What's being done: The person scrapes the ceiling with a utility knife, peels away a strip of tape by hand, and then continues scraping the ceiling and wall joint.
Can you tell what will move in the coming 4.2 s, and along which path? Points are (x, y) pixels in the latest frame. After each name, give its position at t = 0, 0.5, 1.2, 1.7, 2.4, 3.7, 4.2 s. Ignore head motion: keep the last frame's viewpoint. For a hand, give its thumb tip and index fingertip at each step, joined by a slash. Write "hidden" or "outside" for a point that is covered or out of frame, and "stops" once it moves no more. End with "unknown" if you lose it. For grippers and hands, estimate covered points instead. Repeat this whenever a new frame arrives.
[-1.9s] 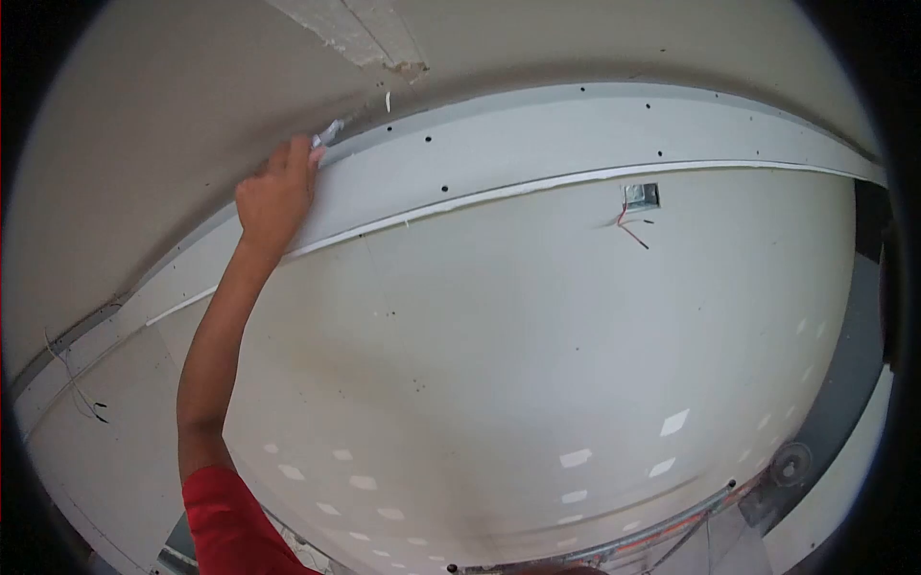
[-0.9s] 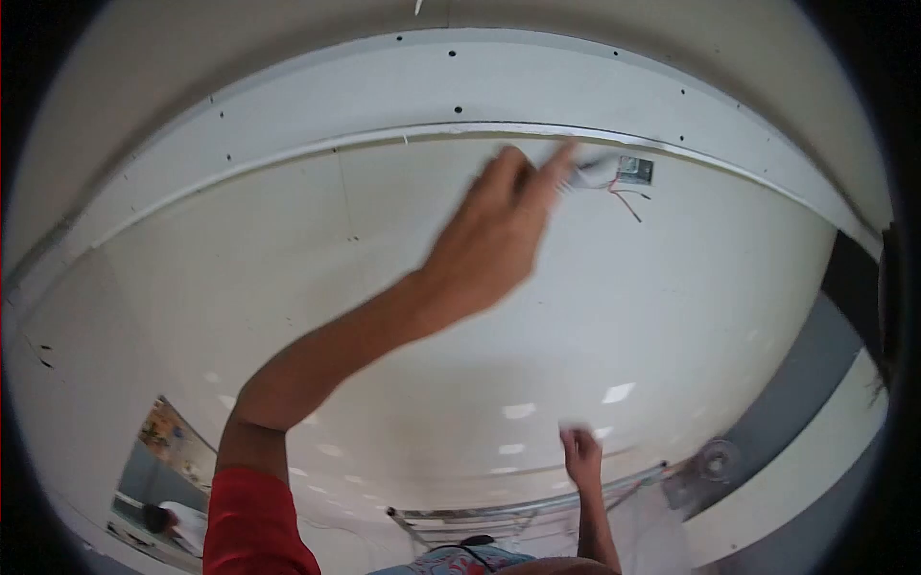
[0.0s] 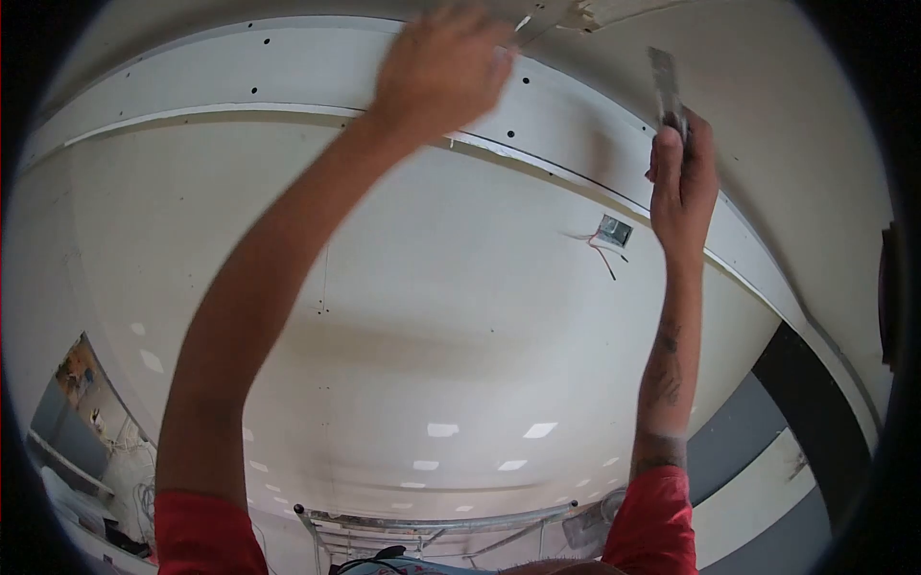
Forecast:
utility knife: (672, 115) (633, 55) (664, 61) (645, 63) (637, 50) (668, 62) (660, 54)
left hand: (518, 51)/(501, 39) (457, 28)/(398, 67) (448, 29)/(394, 70) (447, 25)/(401, 62) stops
right hand: (664, 128)/(662, 116) (632, 89)/(620, 57) (647, 85)/(667, 59) (632, 80)/(651, 68) (636, 75)/(614, 41) (677, 96)/(647, 52) (650, 65)/(636, 40)

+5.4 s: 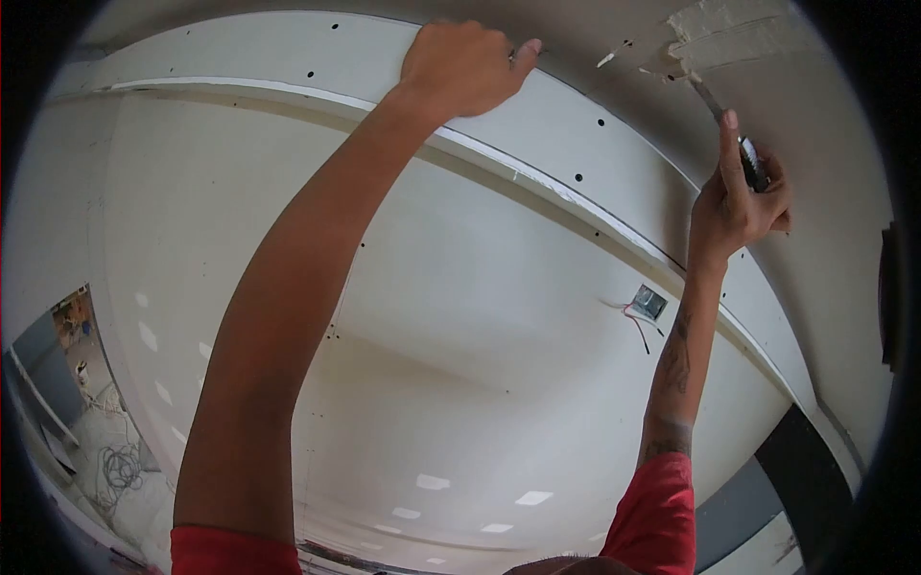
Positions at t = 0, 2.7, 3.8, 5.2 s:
utility knife: (734, 135) hidden (713, 124) (720, 116)

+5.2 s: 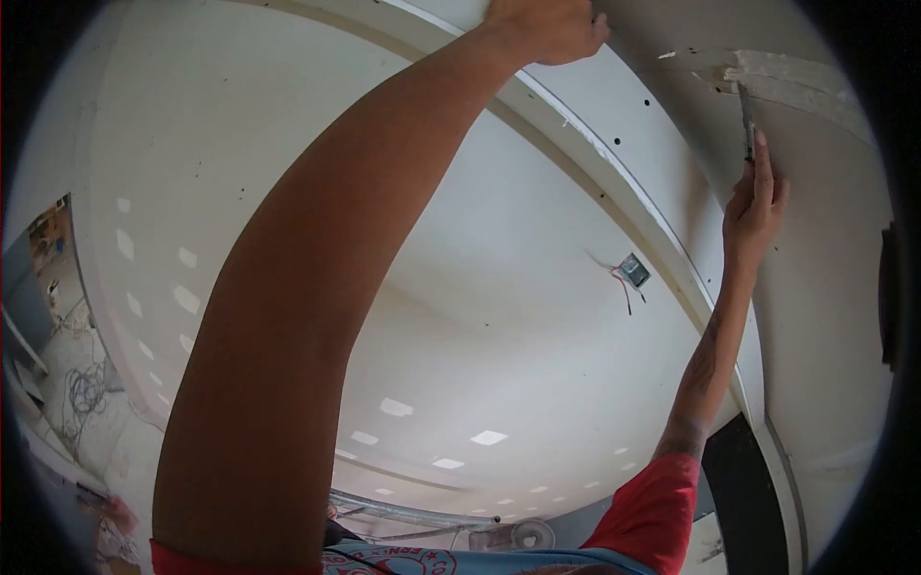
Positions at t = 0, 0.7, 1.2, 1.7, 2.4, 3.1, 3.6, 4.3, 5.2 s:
utility knife: (750, 135) (773, 140) (743, 128) (759, 141) (753, 151) (753, 137) (746, 144) (764, 134) (759, 131)
right hand: (741, 166)/(750, 137) (763, 166)/(767, 131) (736, 155)/(735, 127) (747, 159)/(753, 134) (738, 172)/(745, 147) (750, 164)/(747, 131) (743, 170)/(759, 139) (760, 168)/(765, 137) (755, 167)/(765, 135)

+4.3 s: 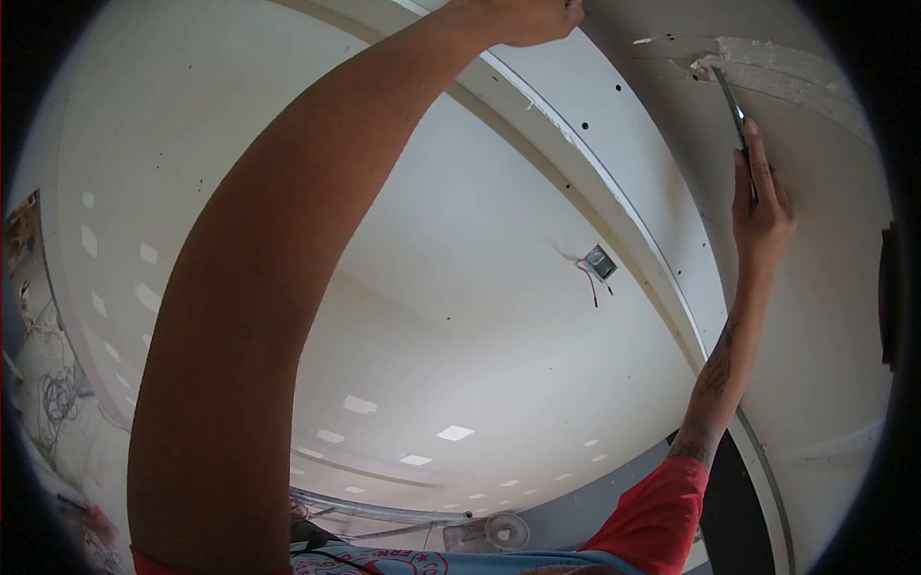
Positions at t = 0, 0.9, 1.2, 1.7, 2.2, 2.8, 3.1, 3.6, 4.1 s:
utility knife: (741, 124) (736, 120) (734, 119) (737, 129) (740, 147) (740, 131) (699, 166) (730, 123) (701, 122)
right hand: (736, 158)/(743, 126) (730, 156)/(743, 123) (729, 149)/(737, 118) (741, 156)/(740, 120) (739, 177)/(747, 142) (735, 166)/(740, 133) (708, 178)/(706, 145) (727, 150)/(743, 124) (706, 149)/(708, 119)

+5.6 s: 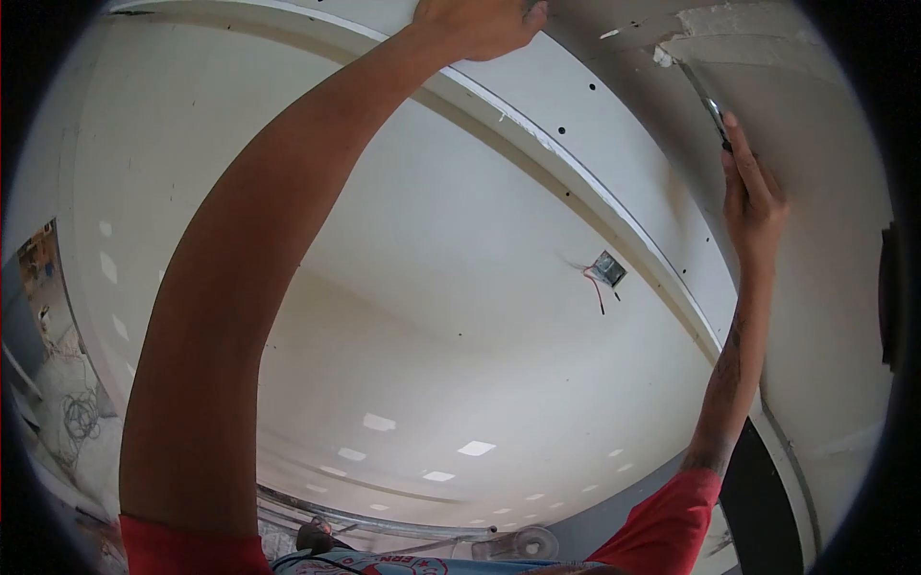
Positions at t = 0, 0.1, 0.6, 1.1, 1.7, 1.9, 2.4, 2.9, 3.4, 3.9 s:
utility knife: (718, 118) (713, 113) (708, 98) (717, 99) (760, 189) (752, 147) (731, 152) (488, 427) (389, 477) (417, 371)
left hand: (541, 12)/(487, 16) (540, 11)/(485, 18) (540, 11)/(485, 15) (538, 13)/(485, 16) (656, 51)/(625, 57) (658, 62)/(632, 64) (582, 185)/(541, 153) (667, 59)/(662, 63) (596, 226)/(543, 222) (432, 390)/(412, 366)
right hand: (724, 153)/(726, 117) (718, 146)/(720, 110) (716, 134)/(709, 96) (733, 148)/(714, 106) (765, 217)/(761, 177) (758, 182)/(752, 142) (733, 179)/(728, 141) (492, 444)/(489, 421) (393, 491)/(392, 469) (368, 431)/(403, 391)

